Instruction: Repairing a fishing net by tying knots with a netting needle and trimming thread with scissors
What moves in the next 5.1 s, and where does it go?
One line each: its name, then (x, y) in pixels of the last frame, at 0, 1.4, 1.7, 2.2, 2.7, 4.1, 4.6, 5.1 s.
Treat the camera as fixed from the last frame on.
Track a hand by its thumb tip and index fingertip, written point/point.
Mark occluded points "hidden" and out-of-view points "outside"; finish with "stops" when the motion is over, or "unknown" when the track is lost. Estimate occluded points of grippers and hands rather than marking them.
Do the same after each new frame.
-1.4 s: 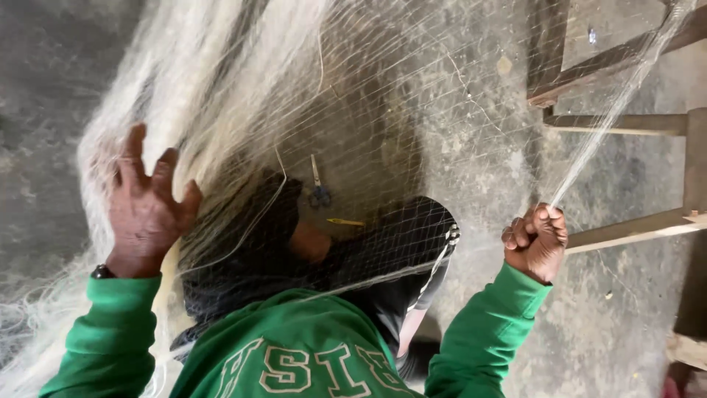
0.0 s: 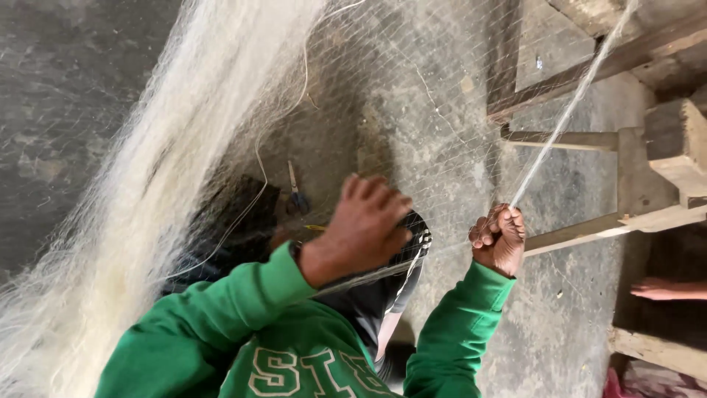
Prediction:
white nylon fishing net: (210, 144) (219, 155) (217, 158) (216, 162) (202, 145) (223, 178) (199, 149) (176, 174)
left hand: (409, 231)/(408, 203) (404, 238)/(400, 212) (441, 300)/(454, 278) (326, 162)/(319, 169) (65, 68)/(50, 69) (318, 164)/(293, 126) (37, 102)/(43, 112) (72, 135)/(50, 70)
right hand: (508, 214)/(503, 212) (476, 225)/(481, 210) (463, 229)/(456, 206) (482, 235)/(491, 226) (481, 233)/(502, 227) (461, 248)/(462, 254) (485, 253)/(490, 257) (483, 267)/(492, 264)

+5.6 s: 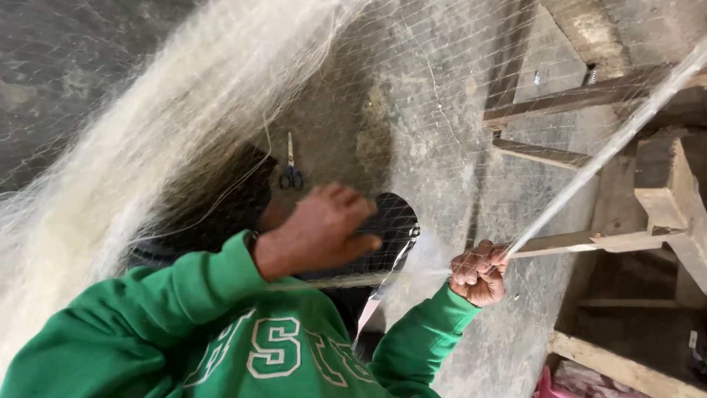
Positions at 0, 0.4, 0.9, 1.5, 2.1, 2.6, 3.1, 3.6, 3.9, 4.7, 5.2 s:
white nylon fishing net: (193, 138) (182, 140) (162, 147) (178, 136) (185, 135) (198, 139) (214, 127) (251, 114) (257, 107) (270, 95) (266, 83)
left hand: (380, 245)/(370, 212) (416, 338)/(419, 317) (435, 287)/(426, 287) (338, 159)/(329, 139) (366, 258)/(352, 258) (415, 310)/(407, 301) (352, 188)/(345, 167) (355, 238)/(348, 225) (336, 232)/(329, 223) (383, 203)/(377, 198) (462, 169)/(464, 151)
right hand: (483, 265)/(498, 264) (446, 255)/(449, 213) (431, 236)/(433, 238) (475, 274)/(482, 277) (481, 259)/(460, 252) (425, 248)/(439, 242) (431, 253)/(439, 238) (439, 253)/(448, 246) (444, 258)/(455, 257) (445, 273)/(458, 275) (439, 277)/(448, 280)

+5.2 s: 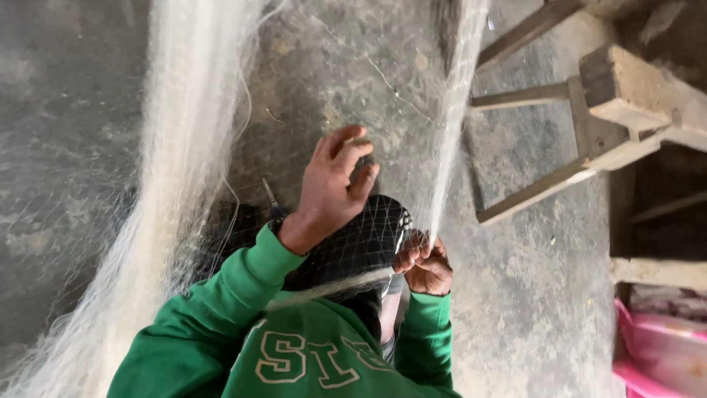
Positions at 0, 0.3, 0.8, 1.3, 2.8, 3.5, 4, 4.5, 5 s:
white nylon fishing net: (199, 155) (213, 149) (212, 148) (219, 144) (217, 154) (209, 151) (245, 130) (226, 170) (219, 159)
left hand: (375, 165)/(369, 150) (369, 162)/(371, 141) (383, 145)/(396, 126) (357, 137)/(360, 129) (355, 164)/(361, 156) (363, 158)/(376, 148) (356, 151)/(367, 143) (323, 146)/(329, 136) (327, 151)/(336, 140)
right hand: (418, 259)/(426, 258) (413, 253)/(422, 251) (410, 254)/(418, 252) (411, 251)/(419, 249) (405, 245)/(412, 243) (382, 194)/(381, 183) (340, 192)/(340, 185) (341, 239)/(340, 232) (312, 217)/(310, 208)

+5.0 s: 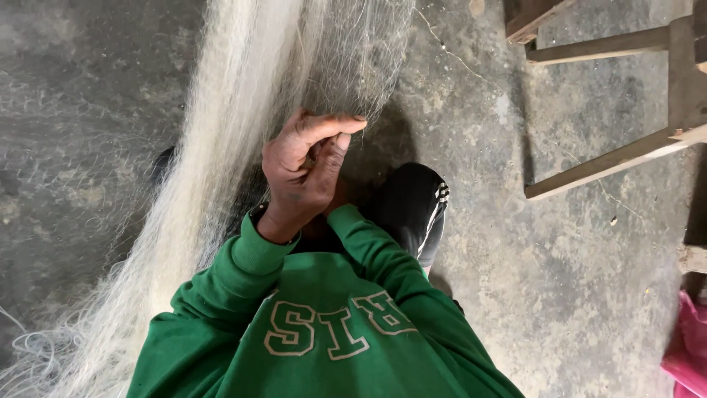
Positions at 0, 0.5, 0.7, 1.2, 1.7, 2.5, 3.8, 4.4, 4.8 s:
white nylon fishing net: (226, 144) (231, 139) (235, 137) (240, 149) (254, 147) (258, 150) (266, 149) (263, 151) (256, 152)
blue-handled scissors: hidden (350, 187) (380, 191) (401, 176) (393, 153) (421, 150) (495, 177) (487, 186) (495, 183)
left hand: (347, 134)/(358, 121) (357, 133)/(368, 118) (360, 139)/(355, 125) (370, 146)/(374, 132) (383, 149)/(386, 135) (372, 146)/(378, 133) (379, 148)/(360, 114) (386, 151)/(364, 125) (377, 160)/(359, 143)
right hand: (342, 189)/(340, 179) (347, 191)/(347, 180) (372, 207)/(373, 183) (382, 183)/(400, 158) (386, 160)/(405, 131) (393, 162)/(422, 127) (478, 243)/(472, 152) (474, 250)/(467, 159) (483, 246)/(474, 157)

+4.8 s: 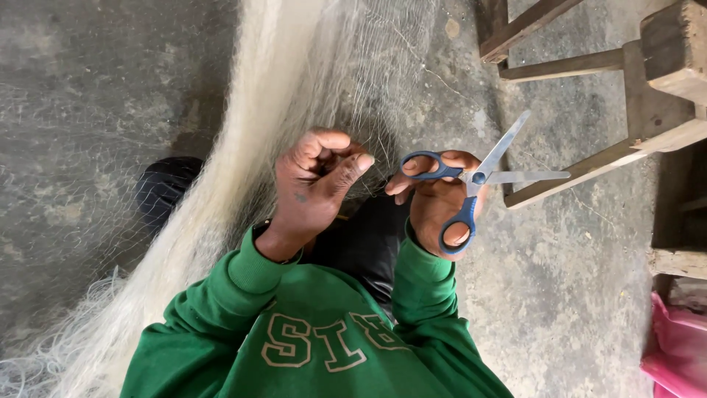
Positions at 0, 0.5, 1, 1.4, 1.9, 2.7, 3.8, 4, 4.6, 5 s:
white nylon fishing net: (249, 155) (245, 154) (246, 145) (244, 145) (245, 141) (243, 144) (266, 143) (262, 148) (285, 134) (280, 132)
blue-handled scissors: (475, 180) (456, 185) (431, 184) (421, 183) (439, 197) (391, 216) (461, 200) (423, 168) hidden hidden
left hand: (365, 162)/(348, 145) (361, 163)/(344, 156) (345, 152)/(321, 148) (338, 149)/(314, 147) (345, 158)/(321, 152) (346, 154)/(324, 152) (358, 155)/(338, 149) (349, 153)/(332, 146) (370, 154)/(376, 153) (360, 153)/(367, 151)
right hand: (467, 239)/(455, 157) (458, 240)/(436, 172) (440, 248)/(403, 176) (433, 247)/(395, 177) (418, 258)/(411, 183) (397, 255)/(379, 217) (443, 228)/(437, 189) (417, 165)/(424, 159) (367, 144)/(349, 139) (471, 160)/(426, 122)

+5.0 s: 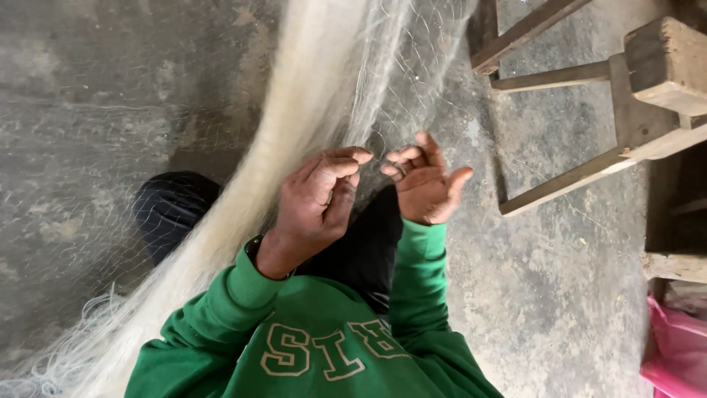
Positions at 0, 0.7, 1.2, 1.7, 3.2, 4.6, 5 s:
white nylon fishing net: (276, 155) (272, 150) (263, 153) (245, 152) (249, 159) (220, 158) (216, 157)
yellow netting needle: hidden hidden hidden hidden (391, 167) (460, 172) (395, 166)
left hand: (355, 173)/(361, 171) (363, 158)/(366, 151) (376, 170)/(377, 166) (371, 167)/(354, 175) (390, 208)/(361, 181) (332, 149)/(309, 153) (332, 155)/(310, 161)
right hand: (463, 174)/(418, 138) (552, 245)/(540, 231) (522, 220)/(511, 204) (378, 183)/(379, 179) (389, 169)/(388, 151) (454, 170)/(430, 170) (382, 166)/(372, 158)

